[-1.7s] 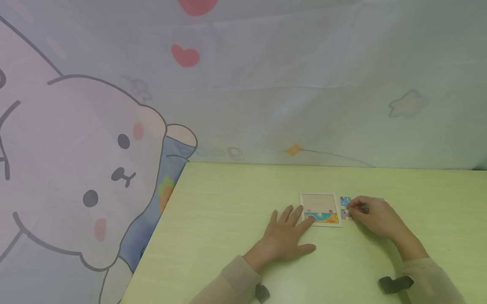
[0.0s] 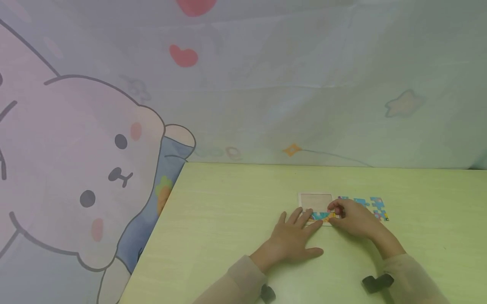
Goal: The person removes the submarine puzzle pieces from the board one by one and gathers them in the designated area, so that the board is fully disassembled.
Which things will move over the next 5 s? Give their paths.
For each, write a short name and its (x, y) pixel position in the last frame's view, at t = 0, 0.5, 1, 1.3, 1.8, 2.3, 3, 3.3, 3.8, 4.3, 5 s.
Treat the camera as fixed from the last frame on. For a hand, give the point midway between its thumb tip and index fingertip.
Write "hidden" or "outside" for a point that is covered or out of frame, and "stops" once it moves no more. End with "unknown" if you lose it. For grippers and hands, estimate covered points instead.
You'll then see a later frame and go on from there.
yellow-orange corner puzzle piece: (330, 217) (330, 217) (344, 217) (364, 224) (386, 232) stops
right hand: (321, 212) (324, 208) (339, 207) (356, 213) (374, 220) (375, 222) (355, 213) (336, 211) (315, 210) stops

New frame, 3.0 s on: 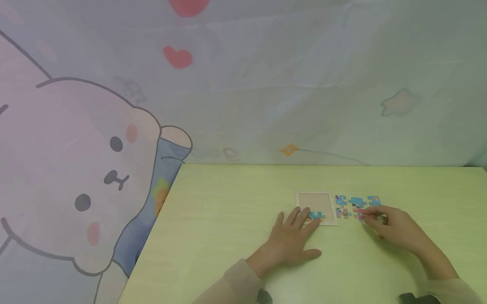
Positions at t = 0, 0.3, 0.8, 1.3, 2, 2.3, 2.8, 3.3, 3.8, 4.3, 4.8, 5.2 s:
turquoise edge puzzle piece: (317, 215) (317, 215) (317, 215) (317, 216) (316, 216) (316, 216) (332, 218) (355, 226) (363, 229) stops
right hand: (352, 212) (333, 210) (313, 209) (312, 214) (314, 211) (315, 209) (329, 211) (349, 217) (357, 220) (351, 218) (326, 210) (304, 206)

